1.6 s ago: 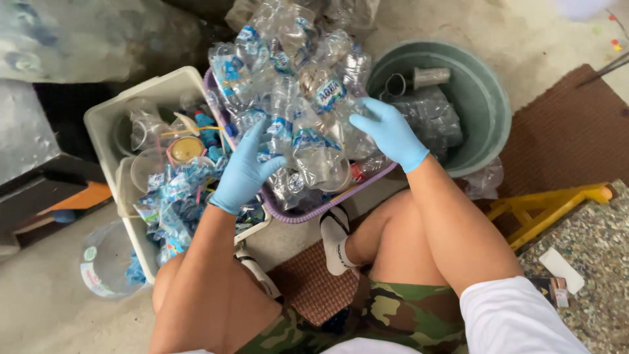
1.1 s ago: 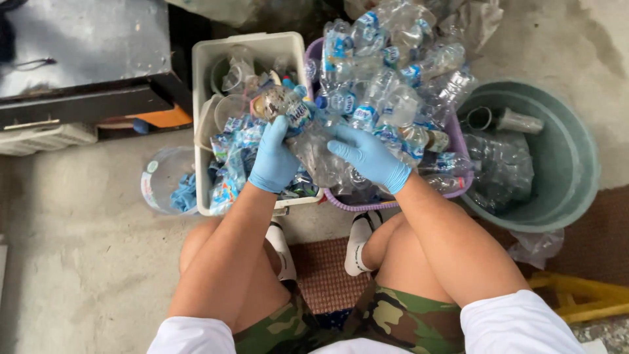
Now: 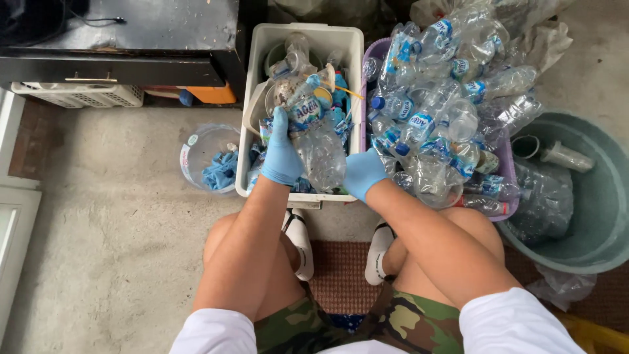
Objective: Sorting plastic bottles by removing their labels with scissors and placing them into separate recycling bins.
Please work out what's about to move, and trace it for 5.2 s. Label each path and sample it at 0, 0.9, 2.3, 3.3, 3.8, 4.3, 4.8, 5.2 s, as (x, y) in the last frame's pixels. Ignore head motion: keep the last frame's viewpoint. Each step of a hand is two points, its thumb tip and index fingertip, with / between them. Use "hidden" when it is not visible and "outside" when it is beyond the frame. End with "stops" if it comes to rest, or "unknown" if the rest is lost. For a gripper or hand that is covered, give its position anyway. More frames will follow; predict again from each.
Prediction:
dirty clear plastic bottle: (309, 131) (308, 111) (276, 100) (300, 113) (345, 121) (359, 109) (354, 113) (350, 120)
scissors with dark blue handles: hidden (355, 153) (349, 150) (335, 168) hidden hidden hidden hidden
blue Aqua bottle label: (306, 110) (300, 90) (267, 88) (294, 97) (344, 109) (358, 103) (352, 108) (349, 110)
left hand: (298, 99)/(307, 96) (287, 78)/(295, 72) (255, 66)/(250, 78) (287, 89)/(284, 76) (325, 102)/(319, 80) (362, 120)/(345, 107) (338, 111)/(334, 111) (323, 105)/(317, 103)
right hand: (348, 172)/(351, 176) (363, 162)/(351, 147) (363, 161)/(358, 147) (353, 163)/(344, 164) (344, 135)/(359, 92) (356, 130)/(375, 80) (353, 136)/(368, 84) (354, 131)/(366, 88)

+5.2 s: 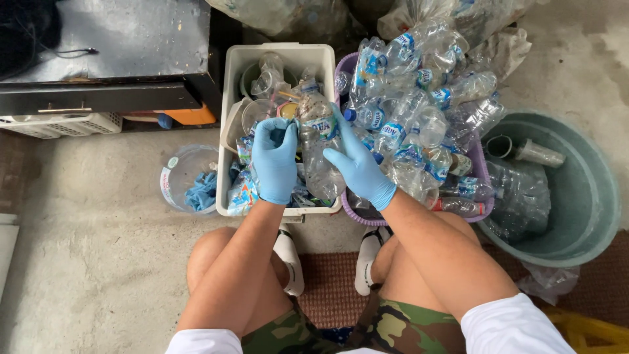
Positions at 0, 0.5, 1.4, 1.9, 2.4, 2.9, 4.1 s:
dirty clear plastic bottle: (319, 138) (317, 140) (320, 135) (325, 130) (319, 132) (325, 125) (322, 130)
blue Aqua bottle label: (317, 128) (314, 125) (307, 127) (296, 125) (293, 130) (304, 135) (299, 139)
left hand: (292, 125)/(287, 124) (290, 124)/(292, 127) (298, 128)/(296, 122) (294, 128)/(297, 128) (298, 127)/(295, 126) (310, 135)/(305, 129) (308, 134)/(298, 128)
right hand: (324, 148)/(332, 106) (327, 141)/(331, 106) (315, 152)/(320, 125) (316, 151)/(336, 110) (311, 157)/(335, 106) (307, 158)/(328, 103) (316, 158)/(328, 112)

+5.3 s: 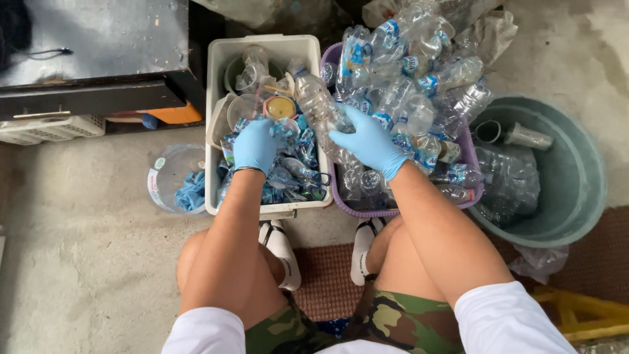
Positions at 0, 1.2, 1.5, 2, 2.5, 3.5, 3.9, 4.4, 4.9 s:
dirty clear plastic bottle: (322, 114) (522, 183) (497, 183) (489, 186) (507, 188) stops
clear plastic bottle with blue neck ring: (454, 174) (454, 174) (454, 174) (454, 174) (454, 174) (507, 145) (366, 138) (298, 141) (280, 117)
blue Aqua bottle label: (457, 173) (457, 173) (457, 173) (457, 173) (457, 173) (497, 154) (365, 150) (301, 142) (279, 112)
left hand: (277, 135)/(272, 128) (374, 138)/(364, 127) (373, 139)/(363, 128) (375, 141)/(366, 128) (373, 143)/(365, 129) (397, 150)/(399, 130) (374, 149)/(377, 130) (297, 129)/(308, 118) (253, 106)/(273, 104)
right hand: (330, 132)/(336, 103) (518, 186)/(527, 181) (489, 202)/(498, 192) (499, 195)/(501, 192) (477, 177)/(483, 175) (538, 125)/(539, 107) (378, 110)/(368, 92) (322, 96)/(315, 81) (306, 191)/(309, 182)

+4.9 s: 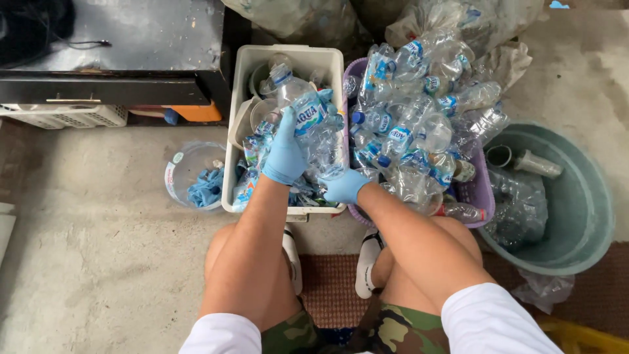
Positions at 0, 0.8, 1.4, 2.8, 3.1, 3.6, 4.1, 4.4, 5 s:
clear plastic bottle with blue neck ring: (308, 118) (303, 114) (309, 125) (293, 146) (294, 145) (295, 143) (283, 140) (275, 142) (281, 142)
scissors with dark blue handles: hidden (335, 168) (384, 151) (337, 184) (335, 181) (334, 183) (333, 181) (335, 171) (327, 184)
blue Aqua bottle label: (307, 113) (301, 108) (309, 115) (290, 137) (292, 135) (296, 134) (284, 135) (273, 127) (280, 133)
left hand: (286, 105)/(302, 105) (283, 98)/(305, 94) (300, 106)/(307, 100) (273, 120)/(306, 116) (272, 119)/(296, 111) (276, 124)/(288, 116) (272, 122)/(280, 113) (266, 111)/(263, 112) (279, 115)/(275, 108)
right hand: (322, 193)/(325, 184) (354, 184)/(357, 186) (366, 164)/(370, 143) (338, 199)/(335, 192) (337, 195)/(333, 190) (332, 197)/(326, 187) (331, 196)/(326, 183) (342, 184)/(336, 168) (331, 192)/(332, 195)

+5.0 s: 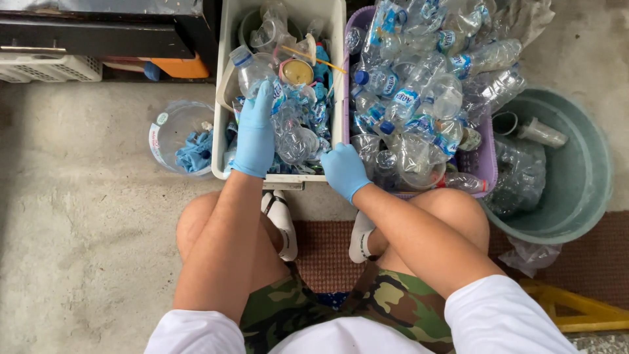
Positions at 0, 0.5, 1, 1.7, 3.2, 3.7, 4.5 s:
clear plastic bottle with blue neck ring: (275, 106) (283, 111) (328, 123) (339, 110) (332, 121) (334, 122) (339, 120)
blue Aqua bottle label: (274, 95) (284, 100) (329, 119) (337, 107) (328, 114) (316, 118) (312, 122)
left hand: (272, 74)/(268, 66) (286, 79)/(279, 71) (316, 108)/(314, 92) (334, 117)/(326, 110) (301, 108)/(305, 108) (311, 109)/(310, 107) (311, 112)/(311, 108)
right hand: (328, 161)/(329, 164) (330, 140)/(326, 135) (316, 145)/(333, 99) (333, 136)/(353, 83) (332, 139)/(352, 86) (333, 131)/(348, 92) (333, 130)/(340, 94)

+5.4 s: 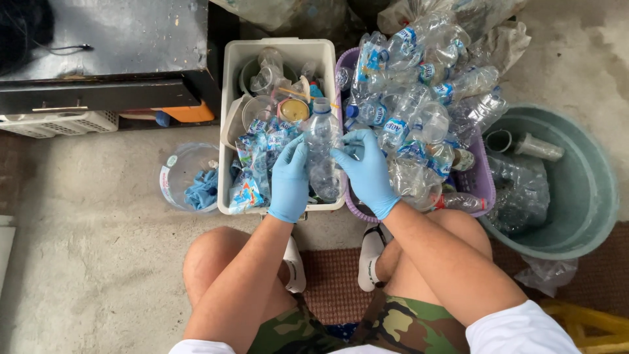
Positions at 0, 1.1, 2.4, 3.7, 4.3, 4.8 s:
clear plastic bottle with blue neck ring: (323, 149) (316, 140) (369, 121) (534, 205) (520, 193) (520, 193)
blue Aqua bottle label: (300, 152) (293, 150) (307, 166) hidden hidden hidden
left hand: (305, 144)/(307, 135) (297, 140)/(296, 140) (315, 167)/(318, 154) (398, 190)/(400, 169) (397, 188)/(402, 168) (400, 193)/(406, 172)
right hand: (335, 148)/(346, 139) (321, 164)/(326, 131) (384, 120)/(383, 111) (533, 207)/(530, 209) (517, 181)/(518, 178) (449, 212)/(454, 196)

